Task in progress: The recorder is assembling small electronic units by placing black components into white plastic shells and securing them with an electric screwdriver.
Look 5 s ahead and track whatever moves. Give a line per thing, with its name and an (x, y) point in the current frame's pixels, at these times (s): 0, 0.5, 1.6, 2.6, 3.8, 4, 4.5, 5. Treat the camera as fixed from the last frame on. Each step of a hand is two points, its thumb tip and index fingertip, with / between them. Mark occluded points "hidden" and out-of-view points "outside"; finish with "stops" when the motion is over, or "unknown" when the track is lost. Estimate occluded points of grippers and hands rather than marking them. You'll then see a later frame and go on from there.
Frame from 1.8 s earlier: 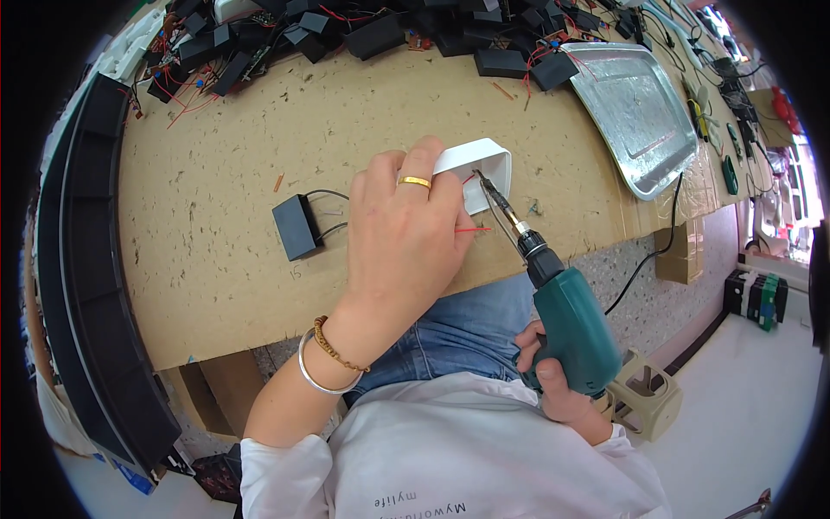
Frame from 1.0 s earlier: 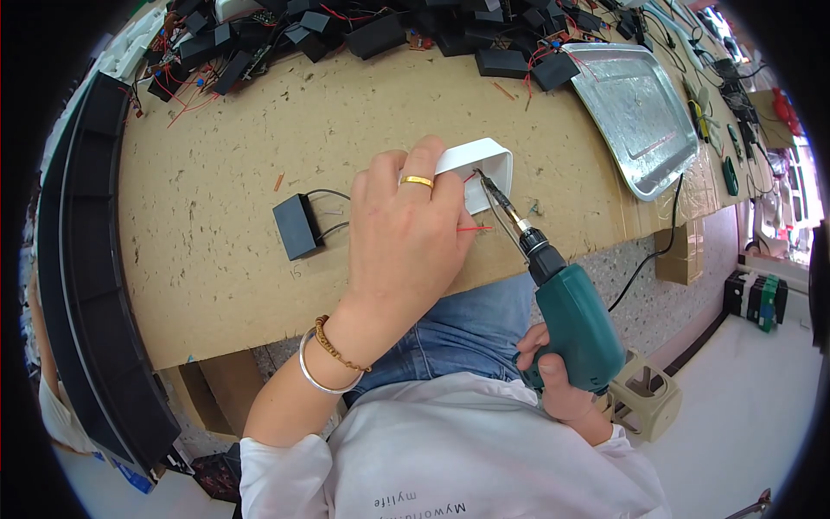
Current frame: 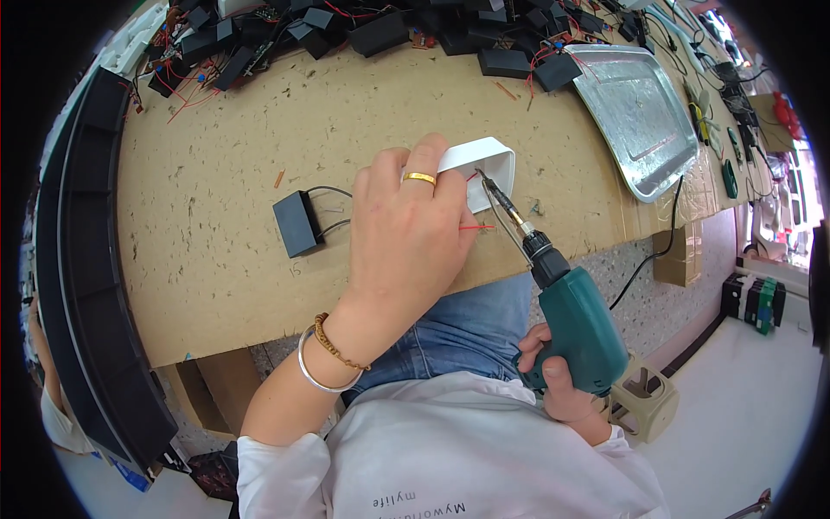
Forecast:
green soldering gun: (575, 317) (570, 313) (576, 315) (587, 322) (575, 310) (576, 309) (583, 303) (592, 315)
right hand: (546, 369)/(532, 328) (534, 364)/(533, 332) (549, 365)/(537, 318) (560, 374)/(542, 323) (547, 361)/(535, 317) (549, 361)/(537, 316) (560, 355)/(543, 321) (569, 368)/(550, 327)

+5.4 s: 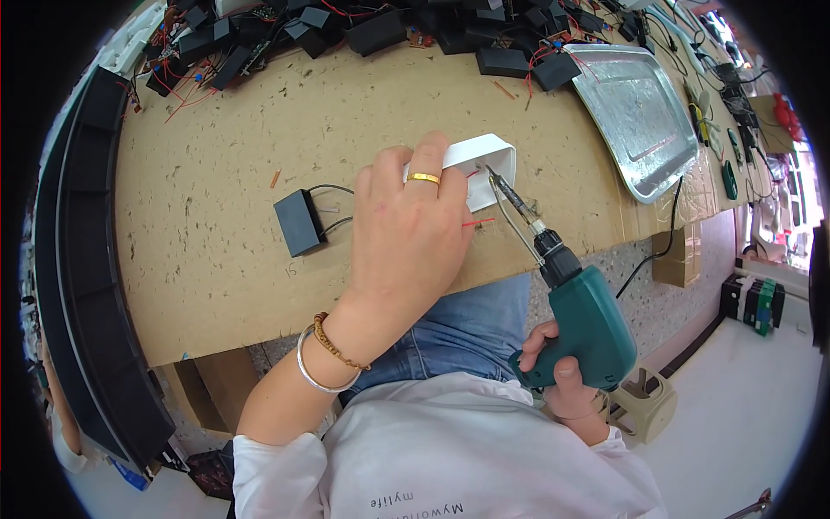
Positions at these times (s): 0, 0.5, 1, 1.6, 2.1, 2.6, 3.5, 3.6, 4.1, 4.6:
green soldering gun: (585, 315) (581, 307) (582, 305) (590, 313) (599, 323) (601, 322) (578, 300) (578, 300) (581, 302) (603, 335)
right hand: (563, 368)/(544, 326) (558, 357)/(542, 321) (561, 355)/(543, 319) (565, 365)/(546, 314) (575, 377)/(553, 321) (579, 375)/(555, 319) (554, 350)/(538, 311) (551, 349)/(536, 316) (562, 353)/(541, 311) (578, 391)/(552, 326)

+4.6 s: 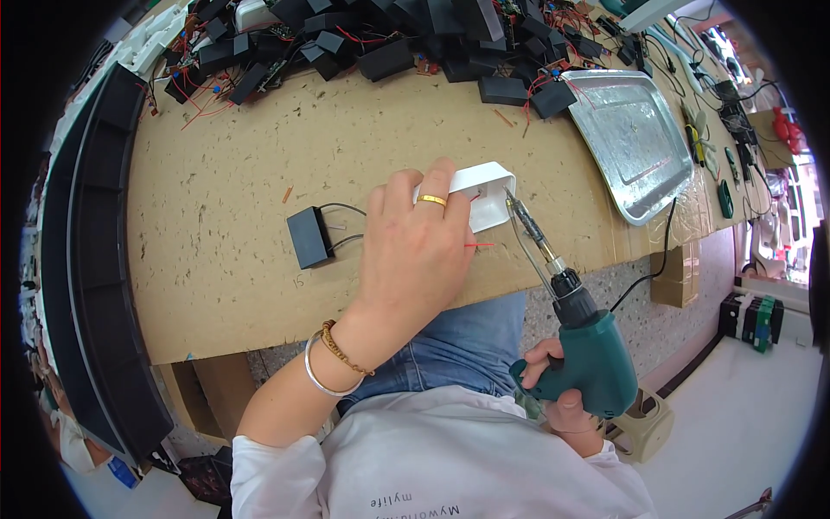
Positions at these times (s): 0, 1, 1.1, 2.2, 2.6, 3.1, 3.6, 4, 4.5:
green soldering gun: (593, 352) (604, 353) (604, 353) (596, 347) (593, 345) (590, 342) (585, 344) (584, 344) (575, 342)
left hand: (462, 228)/(454, 206) (453, 223)/(447, 212) (452, 223)/(446, 213) (449, 255)/(438, 240) (458, 229)/(442, 216) (461, 203)/(447, 200) (479, 198)/(460, 198) (476, 195)/(468, 193) (472, 197)/(466, 190)
right hand: (567, 404)/(545, 343) (581, 409)/(561, 338) (581, 409)/(559, 338) (573, 402)/(548, 336) (573, 398)/(543, 335) (570, 394)/(544, 332) (567, 396)/(539, 334) (567, 395)/(534, 334) (536, 389)/(533, 342)

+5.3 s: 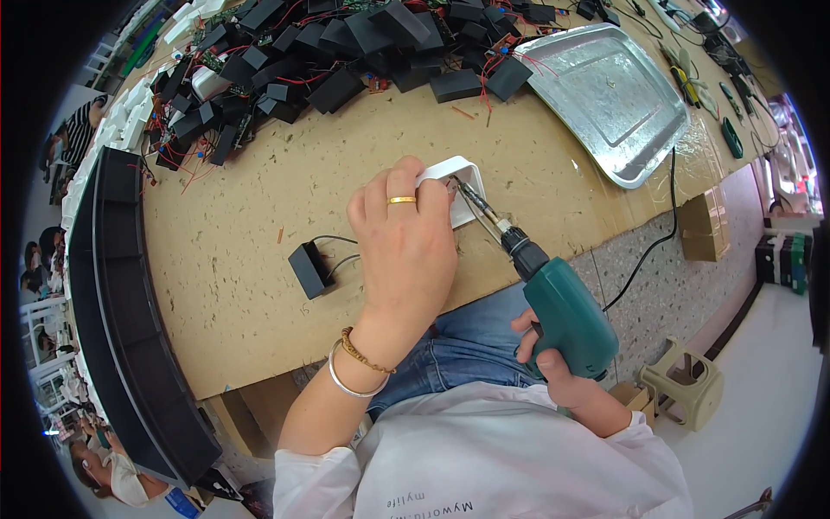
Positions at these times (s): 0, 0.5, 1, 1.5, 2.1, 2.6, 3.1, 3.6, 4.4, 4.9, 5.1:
green soldering gun: (563, 305) (560, 298) (563, 297) (562, 296) (565, 302) (607, 338) (600, 332) (598, 313) (596, 244) (580, 214) (614, 219)
white plastic shell: (450, 192) (451, 192) (453, 191) (452, 192) (451, 192) (452, 193) (449, 195) (410, 194) (79, 334) (108, 310) (108, 310)
black component with wires: (310, 270) (309, 270) (311, 268) (310, 269) (309, 270) (310, 270) (311, 272) (290, 286) hidden hidden hidden
left hand: (442, 204)/(435, 197) (439, 205)/(435, 196) (440, 202)/(435, 196) (440, 202)/(435, 196) (440, 202)/(433, 196) (435, 209)/(435, 197) (440, 206)/(433, 200) (398, 245)/(368, 192) (87, 373)/(50, 377) (117, 174)/(111, 184) (156, 120)/(152, 134)
right hand: (530, 358)/(528, 312) (535, 351)/(527, 302) (537, 344)/(530, 310) (531, 342)/(535, 298) (537, 352)/(534, 300) (582, 396)/(555, 322) (574, 392)/(552, 323) (581, 367)/(554, 309) (580, 287)/(554, 248) (560, 259)/(541, 216) (583, 261)/(568, 217)

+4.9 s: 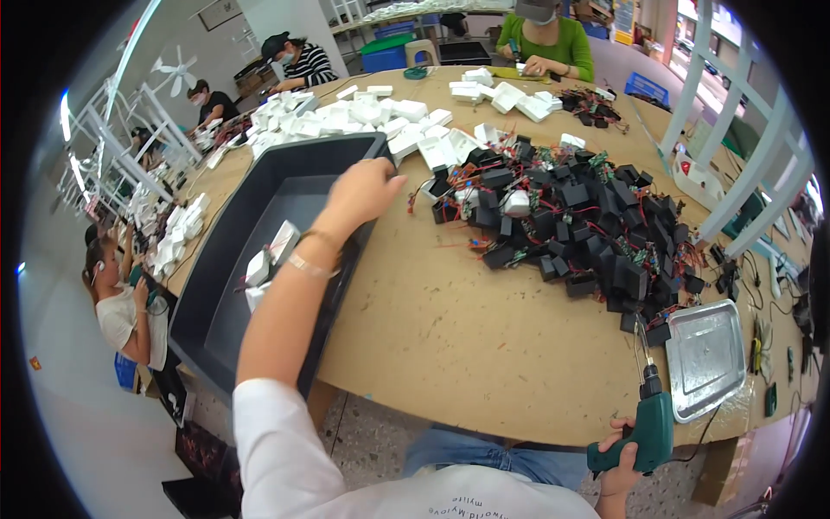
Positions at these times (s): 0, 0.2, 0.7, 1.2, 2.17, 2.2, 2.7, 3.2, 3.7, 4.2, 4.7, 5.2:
green soldering gun: (651, 426) (664, 434) (668, 431) (667, 449) (665, 453) (665, 452) (662, 447) stops
white plastic shell: hidden hidden (423, 120) (564, 371) (556, 344) stops
black component with wires: hidden hidden hidden hidden (519, 129) (509, 119) (416, 265) (419, 266) (422, 268) (390, 271) (403, 269) (418, 266)
black component with wires: hidden hidden hidden hidden hidden hidden (480, 310) (478, 309) (433, 293) (415, 299) (410, 232) (444, 324)
left hand: (398, 181)/(381, 177) (423, 157)/(409, 161) (428, 123)/(416, 123) (551, 368)/(556, 348) (512, 122)/(513, 130) (499, 110)/(505, 119) (410, 251)/(419, 257) (447, 291)/(444, 278) (424, 242)/(417, 244) (378, 204)/(386, 218) (378, 173)/(383, 188) (413, 181)/(417, 187)
right hand: (632, 443)/(631, 419) (640, 449)/(641, 425) (648, 445)/(649, 422) (646, 467)/(648, 437) (644, 471)/(644, 444) (644, 471)/(644, 443) (641, 467)/(640, 439) (634, 465)/(633, 437) (637, 466)/(634, 440) stops

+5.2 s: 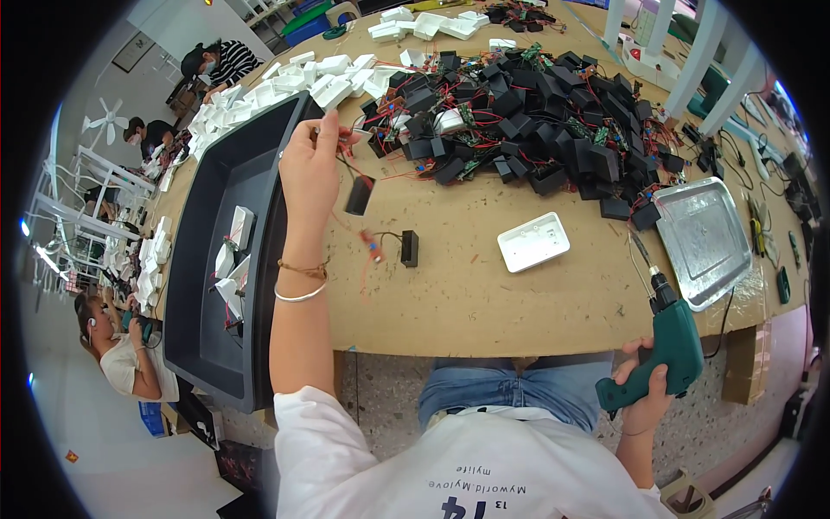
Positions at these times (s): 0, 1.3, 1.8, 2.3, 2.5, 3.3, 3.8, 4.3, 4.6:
green soldering gun: (674, 337) (671, 350) (663, 352) (659, 359) (662, 360) (684, 348) (689, 360) (676, 354) (652, 372)
white plastic shell: (533, 243) (533, 243) (546, 243) (565, 257) stops
black component with wires: (358, 195) (499, 327) (530, 309) (559, 291) (572, 286) (590, 368) (533, 304) (483, 316) (484, 316)
left hand: (326, 112)/(337, 119) (498, 243)/(499, 247) (536, 263)/(529, 262) (557, 288)/(554, 284) (565, 298)/(566, 294) (581, 373)/(590, 366) (545, 294)/(545, 289) (559, 277)/(549, 277) (558, 276)/(552, 273)
right hand: (662, 367)/(646, 340) (665, 381)/(643, 348) (656, 383)/(630, 352) (653, 389)/(628, 356) (653, 390)/(631, 358) (622, 371)/(647, 339) (627, 369)/(656, 339) (622, 373)/(642, 339) (617, 389)/(624, 360)

